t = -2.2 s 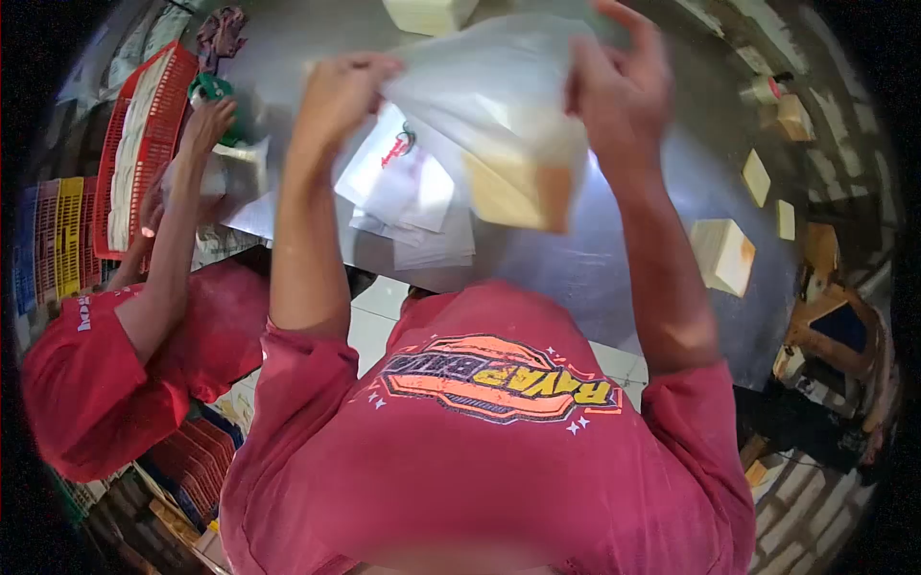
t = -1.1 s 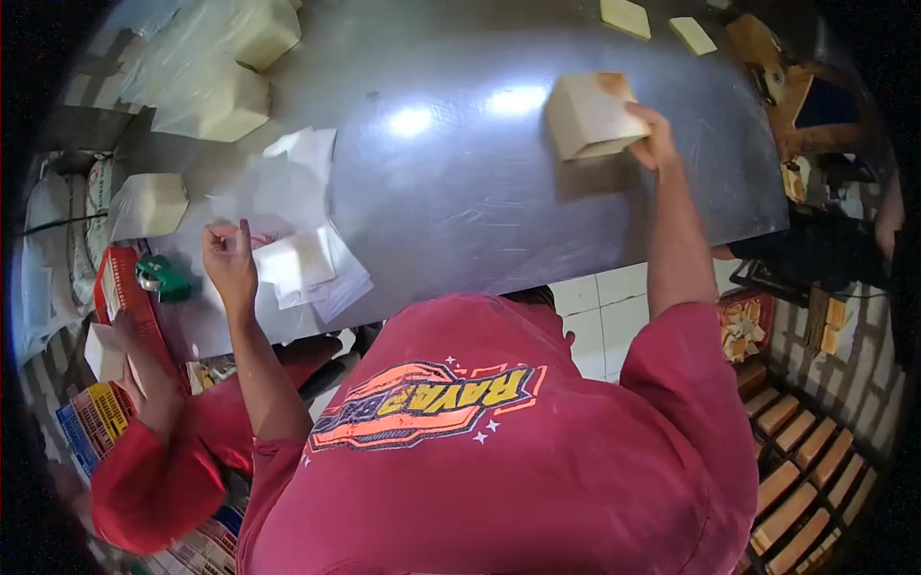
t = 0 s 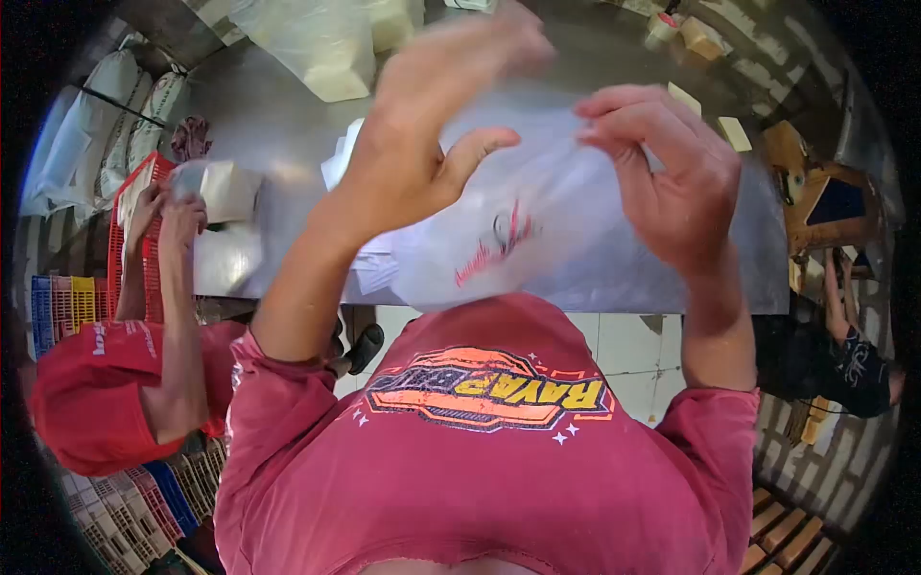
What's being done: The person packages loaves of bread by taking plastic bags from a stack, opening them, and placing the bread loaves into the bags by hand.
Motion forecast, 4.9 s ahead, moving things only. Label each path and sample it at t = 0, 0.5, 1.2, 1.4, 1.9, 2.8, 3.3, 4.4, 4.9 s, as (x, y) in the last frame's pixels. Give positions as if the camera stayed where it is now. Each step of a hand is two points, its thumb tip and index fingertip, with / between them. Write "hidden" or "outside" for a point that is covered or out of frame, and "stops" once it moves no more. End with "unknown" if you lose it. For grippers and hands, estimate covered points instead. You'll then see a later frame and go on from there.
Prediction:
bread loaf with browned patch: (528, 171) (528, 171) (520, 210) (527, 207) (522, 201) (494, 184) (356, 127) (337, 65) (337, 65)
clear printed plastic bag: (511, 208) (571, 128) (527, 195) (525, 206) (518, 205) (523, 189) (351, 121) (327, 57) (327, 57)
clear printed plastic bag: hidden hidden (431, 176) (431, 176) (431, 176) (431, 176) (431, 176) (438, 271) (339, 260)
left hand: (505, 121)/(496, 99) (461, 119)/(471, 110) (500, 235)/(477, 192) (509, 244)/(477, 192) (541, 246)/(526, 184) (430, 152)/(438, 147) (400, 218)/(370, 195) (423, 272)/(404, 248) (356, 288)/(327, 272)
right hand: (604, 112)/(617, 113) (612, 128)/(599, 123) (531, 260)/(550, 207) (524, 257)/(547, 203) (550, 239)/(549, 223) (580, 153)/(599, 132) (339, 56)/(340, 31) (543, 158)/(543, 131) (556, 204)/(572, 174)

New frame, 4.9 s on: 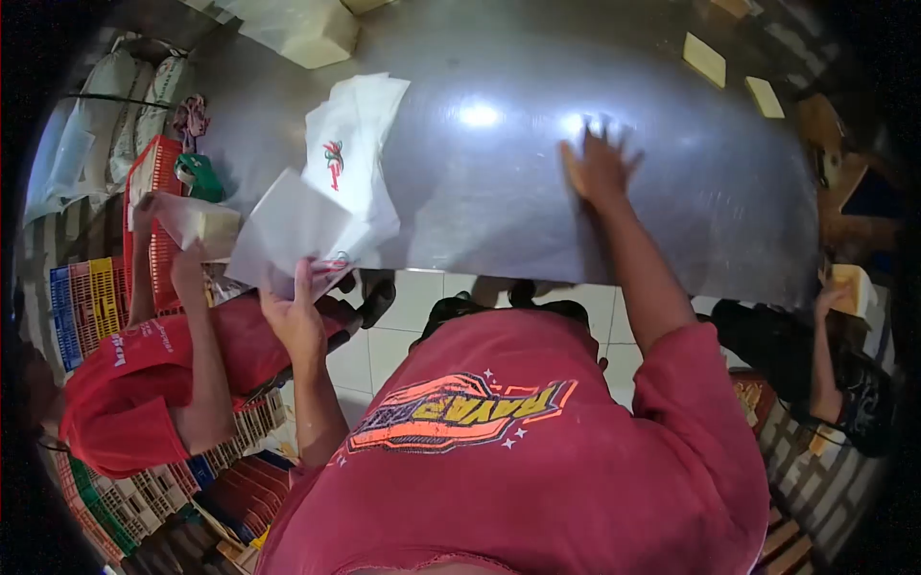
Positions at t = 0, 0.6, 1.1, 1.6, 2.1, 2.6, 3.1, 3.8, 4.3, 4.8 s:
clear printed plastic bag: (292, 234) (430, 354) (372, 352) (375, 369) (391, 304) (317, 251) (321, 193) (287, 114) (415, 154) (580, 101)
pale bread loaf: (852, 292) (852, 292) (852, 292) (852, 292) (852, 292) (852, 292) (852, 292) (615, 179) (584, 171) (546, 162)
left hand: (305, 262)/(281, 247) (380, 351)/(394, 343) (315, 315)/(314, 310) (333, 299)/(355, 295) (431, 229)/(446, 230) (285, 127)/(295, 112) (235, 74)/(240, 61) (263, 110)/(272, 109) (352, 42)/(376, 24) (491, 126)/(497, 113)
right hand: (544, 161)/(564, 127) (421, 381)/(406, 378) (391, 383)/(378, 393) (402, 329)/(399, 295) (527, 228)/(484, 224) (543, 177)/(496, 174) (484, 201)/(474, 188) (653, 179)/(636, 172) (547, 134)/(520, 72) (619, 173)/(616, 160)

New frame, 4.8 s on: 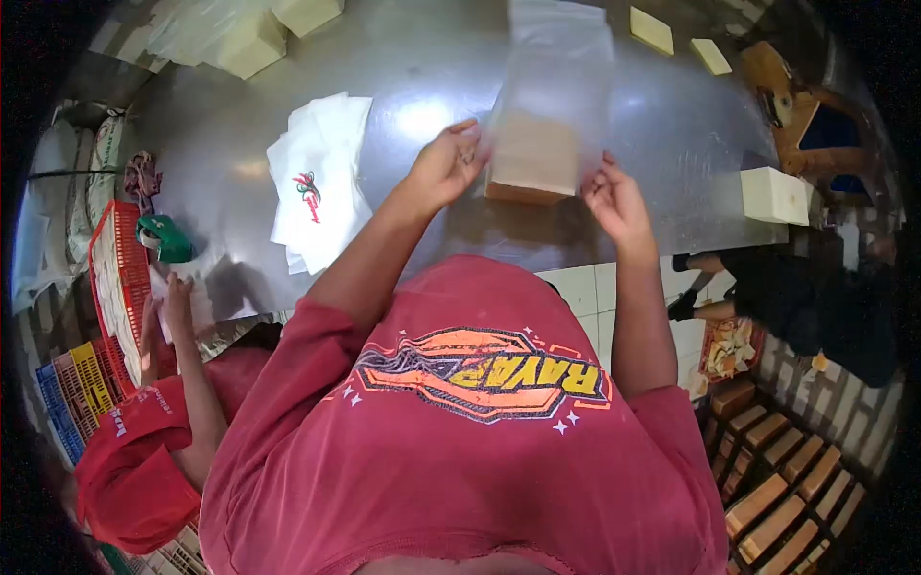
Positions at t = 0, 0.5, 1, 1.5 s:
clear printed plastic bag: (551, 93) (538, 139) (527, 158) (496, 152)
pale bread loaf: (532, 158) (538, 157) (526, 162) (500, 155)
left hand: (475, 131)/(474, 117) (491, 151)/(491, 128) (501, 196)/(469, 131) (484, 164)/(466, 121)
right hand: (602, 158)/(595, 145) (541, 200)/(561, 153) (553, 211)/(568, 167) (547, 178)/(532, 162)

